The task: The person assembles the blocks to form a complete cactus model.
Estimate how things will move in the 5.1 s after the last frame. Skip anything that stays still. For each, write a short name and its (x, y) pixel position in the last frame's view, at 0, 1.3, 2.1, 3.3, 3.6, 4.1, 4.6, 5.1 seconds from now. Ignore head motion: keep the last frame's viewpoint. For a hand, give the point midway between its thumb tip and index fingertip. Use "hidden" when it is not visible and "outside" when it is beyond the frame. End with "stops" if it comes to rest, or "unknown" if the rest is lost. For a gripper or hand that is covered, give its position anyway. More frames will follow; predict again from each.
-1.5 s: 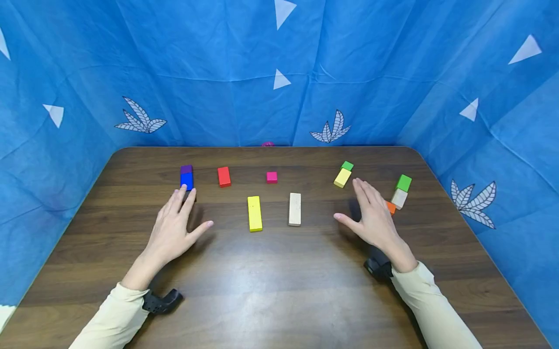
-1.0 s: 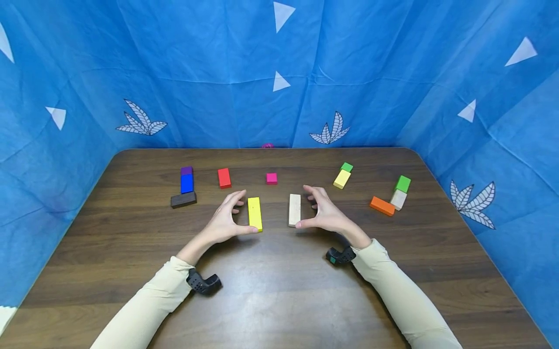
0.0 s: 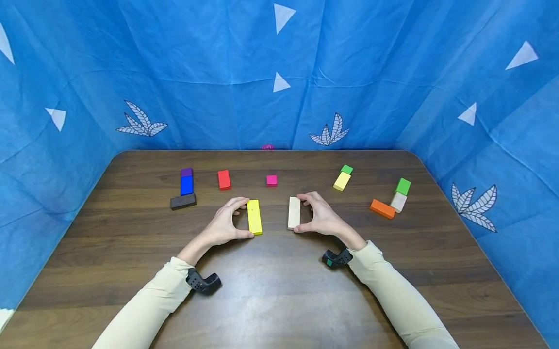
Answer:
long yellow block: (254, 217) (275, 273) stops
long natural wood block: (294, 213) (276, 223) (273, 230) stops
left hand: (249, 218) (272, 277) (272, 278) (270, 273) (270, 252) (273, 256) (273, 257) unknown
right hand: (295, 214) (277, 223) (274, 229) (277, 225) (282, 207) (278, 180) (272, 178) (273, 180)

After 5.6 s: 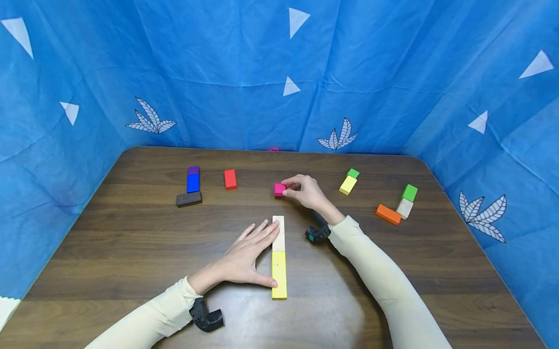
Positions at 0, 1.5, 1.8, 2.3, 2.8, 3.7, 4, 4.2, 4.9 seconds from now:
small pink block: (279, 190) (277, 210) stops
right hand: (282, 188) (279, 210) (280, 211) (279, 210) (299, 211) (388, 209) (400, 215) (401, 216) (399, 220)

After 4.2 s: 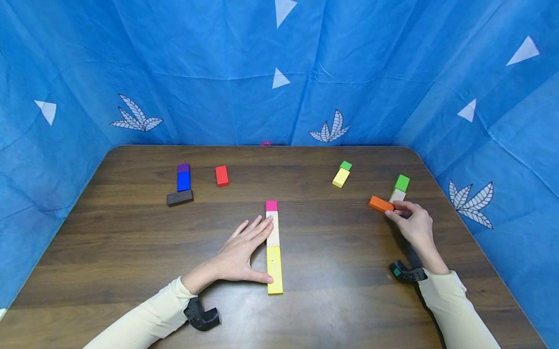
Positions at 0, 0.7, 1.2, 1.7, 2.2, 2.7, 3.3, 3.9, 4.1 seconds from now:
orange block: (381, 205) (380, 205) (364, 201) (324, 202) (299, 215) (292, 220) stops
right hand: (394, 207) (392, 211) (374, 205) (333, 205) (308, 216) (300, 220) (298, 223) (299, 222) (309, 219)

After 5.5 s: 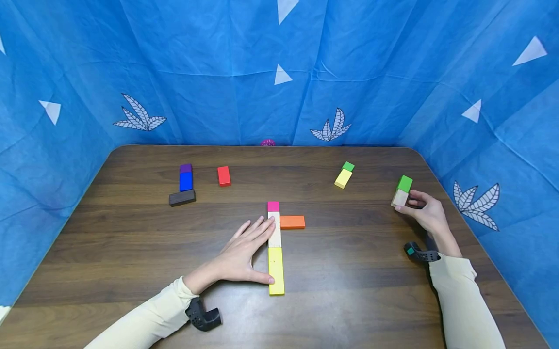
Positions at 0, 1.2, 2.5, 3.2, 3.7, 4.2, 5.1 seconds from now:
short natural wood block: (399, 199) (399, 200) (335, 192) (308, 202) (303, 205) stops
right hand: (409, 199) (408, 201) (340, 193) (311, 203) (307, 207) (305, 208) (318, 199)

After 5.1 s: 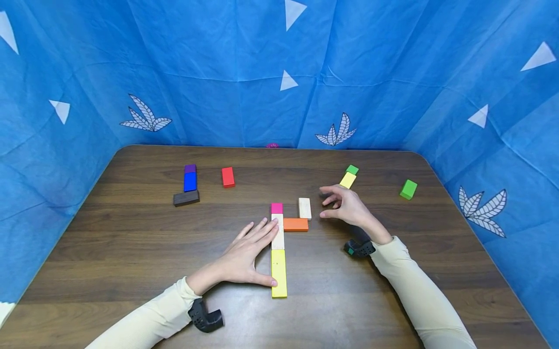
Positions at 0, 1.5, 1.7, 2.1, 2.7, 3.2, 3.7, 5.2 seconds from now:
light green block: (409, 189) (409, 189) (408, 189) (407, 189) (408, 183) (378, 164) (336, 167) (302, 188)
right hand: (322, 202) (418, 186) (417, 187) (418, 187) (418, 182) (387, 164) (341, 166) (305, 187)

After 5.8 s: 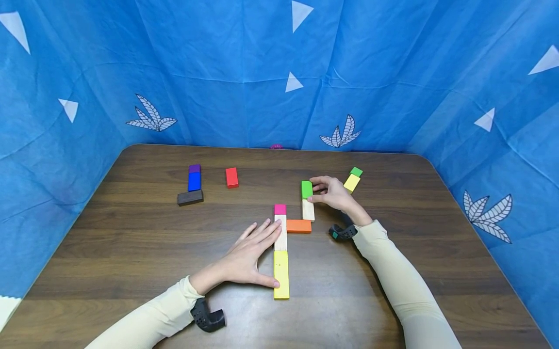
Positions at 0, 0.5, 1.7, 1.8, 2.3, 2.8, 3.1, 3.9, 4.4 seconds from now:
red block: (231, 177) (231, 177) (231, 177) (231, 177) (231, 177) (231, 177) (232, 177) (233, 177) (243, 175)
right hand: (308, 190) (309, 190) (310, 207) (309, 208) unknown

